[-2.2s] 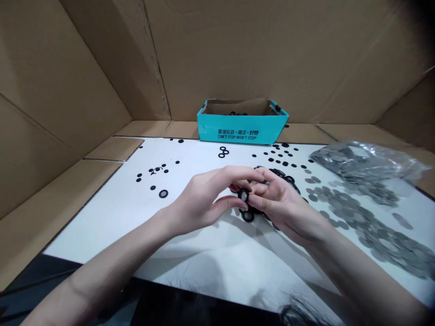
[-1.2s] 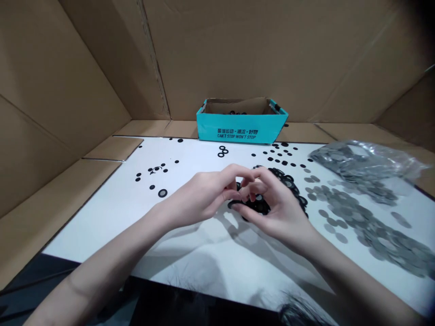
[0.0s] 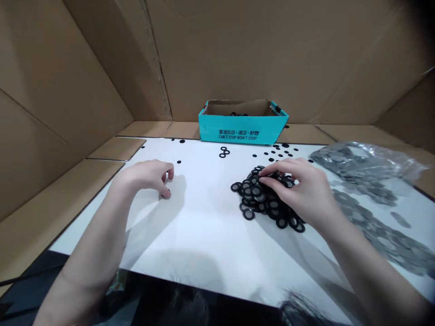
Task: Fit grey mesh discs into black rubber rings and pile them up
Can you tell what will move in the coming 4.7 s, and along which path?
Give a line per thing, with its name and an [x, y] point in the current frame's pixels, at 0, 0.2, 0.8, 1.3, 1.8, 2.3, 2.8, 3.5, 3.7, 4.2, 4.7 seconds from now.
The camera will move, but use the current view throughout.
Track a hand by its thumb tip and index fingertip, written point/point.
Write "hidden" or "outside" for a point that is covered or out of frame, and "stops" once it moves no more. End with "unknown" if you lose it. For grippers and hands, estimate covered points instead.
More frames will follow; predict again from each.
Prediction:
black rubber ring with mesh: [167, 194] [166, 194] [252, 177] [237, 175] stops
black rubber ring: [222, 155] [222, 155] [222, 155] [222, 155] [220, 154] [226, 161] [244, 183] [238, 184] [240, 188] [238, 197] [240, 193]
grey mesh disc: hidden hidden hidden hidden [361, 206] [336, 190] [245, 189] [237, 187] [240, 190] [238, 197] [240, 193]
left hand: [167, 195]/[168, 182] [166, 197]/[171, 186] [254, 183]/[256, 174] [225, 147]/[228, 146] [229, 154]/[225, 151] [230, 163]/[225, 159] [246, 198]/[245, 181] [240, 188]/[238, 177] [240, 193]/[240, 181] [235, 200]/[243, 191] [240, 193]/[242, 178]
right hand: [263, 176]/[262, 179] [270, 172]/[268, 175] [329, 169]/[330, 175] [356, 204]/[358, 201] [366, 209]/[361, 206] [337, 186]/[336, 180] [247, 188]/[254, 182] [239, 190]/[243, 183] [244, 191]/[249, 184] [244, 196]/[256, 188] [241, 196]/[255, 188]

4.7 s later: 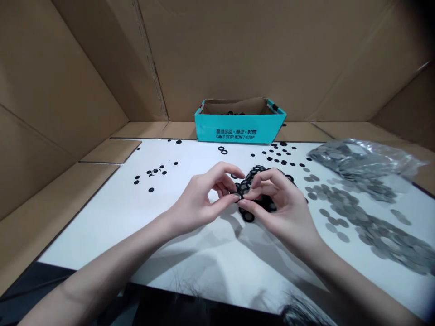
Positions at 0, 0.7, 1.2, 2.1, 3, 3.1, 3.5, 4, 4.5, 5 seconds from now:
black rubber ring: [239, 196] [236, 197] [239, 197] [235, 199] [236, 197] [235, 197] [234, 203] [238, 196] [232, 201] [233, 202]
left hand: [239, 195]/[241, 180] [233, 198]/[239, 185] [233, 198]/[243, 191] [229, 201]/[240, 197] [232, 198]/[237, 186] [235, 197]/[238, 186] [230, 206]/[242, 202] [234, 197]/[237, 191] [229, 205]/[236, 202] [228, 205]/[235, 205]
right hand: [240, 198]/[254, 190] [241, 197]/[258, 196] [245, 195]/[268, 194] [243, 198]/[266, 202] [244, 197]/[266, 198] [244, 196]/[267, 196] [243, 200]/[264, 204] [240, 199]/[258, 198] [241, 200]/[256, 198] [244, 201]/[257, 201]

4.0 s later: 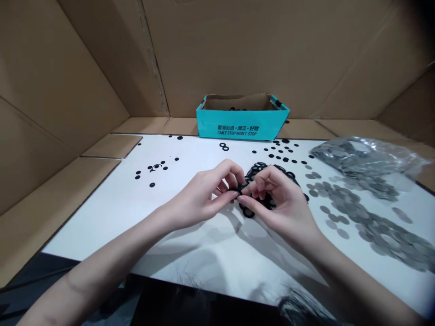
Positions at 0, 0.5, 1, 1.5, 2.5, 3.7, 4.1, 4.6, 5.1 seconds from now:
black rubber ring: [239, 191] [233, 196] [234, 197] [245, 195] [239, 205] hidden hidden hidden hidden
grey mesh disc: [239, 191] [233, 196] [234, 197] [245, 195] [239, 205] hidden hidden hidden hidden
black rubber ring: [223, 145] [223, 145] [223, 145] [223, 145] [223, 145] hidden [215, 144] [209, 159] [218, 179]
left hand: [235, 192]/[238, 187] [230, 201]/[237, 197] [228, 201]/[235, 200] [247, 205]/[255, 189] [235, 204]/[248, 201] [227, 154]/[225, 147] [220, 149]/[217, 143] [211, 159]/[209, 158] [222, 181]/[220, 178]
right hand: [241, 194]/[259, 194] [241, 195]/[257, 193] [245, 197]/[258, 197] [247, 188]/[262, 184] [239, 206]/[248, 199] [336, 185]/[335, 184] [346, 192]/[344, 189] [361, 186]/[367, 191] [359, 186]/[373, 193]

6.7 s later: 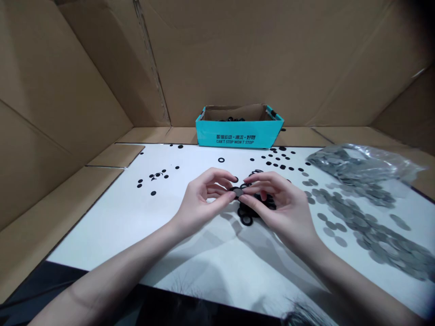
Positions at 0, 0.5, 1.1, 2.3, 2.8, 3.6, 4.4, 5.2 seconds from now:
black rubber ring: [236, 190] [237, 194] [238, 196] [301, 156] [307, 153] stops
grey mesh disc: [237, 192] [237, 195] [238, 197] [227, 185] [228, 191] [226, 187] [222, 160] [229, 164]
left hand: [236, 194]/[234, 184] [237, 194]/[240, 184] [235, 197]/[235, 181] [228, 186]/[220, 171] [229, 191]/[226, 178] [225, 189]/[222, 174] [224, 159]/[223, 158] [228, 160]/[225, 157]
right hand: [240, 194]/[245, 185] [238, 198]/[244, 187] [241, 198]/[252, 186] [313, 146]/[314, 143] [337, 195]/[334, 196] [354, 190]/[347, 185] [286, 172]/[289, 168] [331, 177]/[331, 174]

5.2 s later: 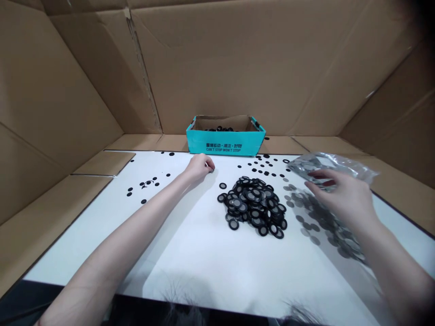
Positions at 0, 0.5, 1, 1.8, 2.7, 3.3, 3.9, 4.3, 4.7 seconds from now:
grey mesh disc: [218, 171] [224, 174] [227, 191] [228, 204] [229, 202] [229, 202] [229, 202] [224, 204] [230, 203]
black rubber ring: [211, 169] [224, 175] [227, 191] [228, 204] [228, 202] [229, 202] [229, 202] [224, 204] [230, 203]
left hand: [217, 167]/[215, 164] [221, 174]/[225, 175] [226, 193]/[228, 184] [227, 206]/[225, 195] [221, 205]/[230, 205] [221, 206]/[231, 203] [226, 204]/[230, 195] [224, 207]/[229, 198] [228, 205]/[230, 197]
right hand: [306, 182]/[306, 180] [244, 181]/[244, 182] [229, 192]/[231, 187] [232, 206]/[253, 193] [233, 206]/[251, 200] [235, 204]/[248, 202] [233, 203]/[247, 198] [232, 205]/[251, 201] [231, 202]/[250, 196]

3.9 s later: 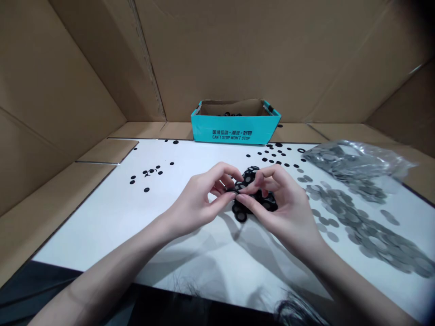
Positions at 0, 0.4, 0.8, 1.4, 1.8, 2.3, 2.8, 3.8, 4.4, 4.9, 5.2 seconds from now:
grey mesh disc: [237, 192] [232, 195] [239, 193] [236, 192] [238, 192] [241, 194] [239, 198] [242, 193] [240, 196] [239, 202] [240, 198]
black rubber ring: [237, 192] [232, 195] [239, 193] [236, 192] [238, 192] [241, 194] [239, 198] [242, 193] [240, 196] [239, 202] [240, 198]
left hand: [233, 194]/[239, 185] [231, 198]/[238, 188] [236, 196]/[240, 187] [232, 194]/[238, 183] [236, 199]/[241, 181] [250, 210]/[256, 181] [246, 205]/[256, 176] [240, 197]/[246, 181] [240, 201]/[247, 184] [229, 202]/[250, 195] [231, 200]/[247, 189]
right hand: [241, 194]/[259, 189] [240, 195]/[263, 191] [240, 192]/[262, 186] [239, 194]/[260, 188] [241, 194]/[260, 187] [246, 191]/[256, 184] [243, 196]/[250, 186] [236, 197]/[258, 181] [236, 198]/[254, 182] [236, 206]/[246, 189] [236, 200]/[251, 186]

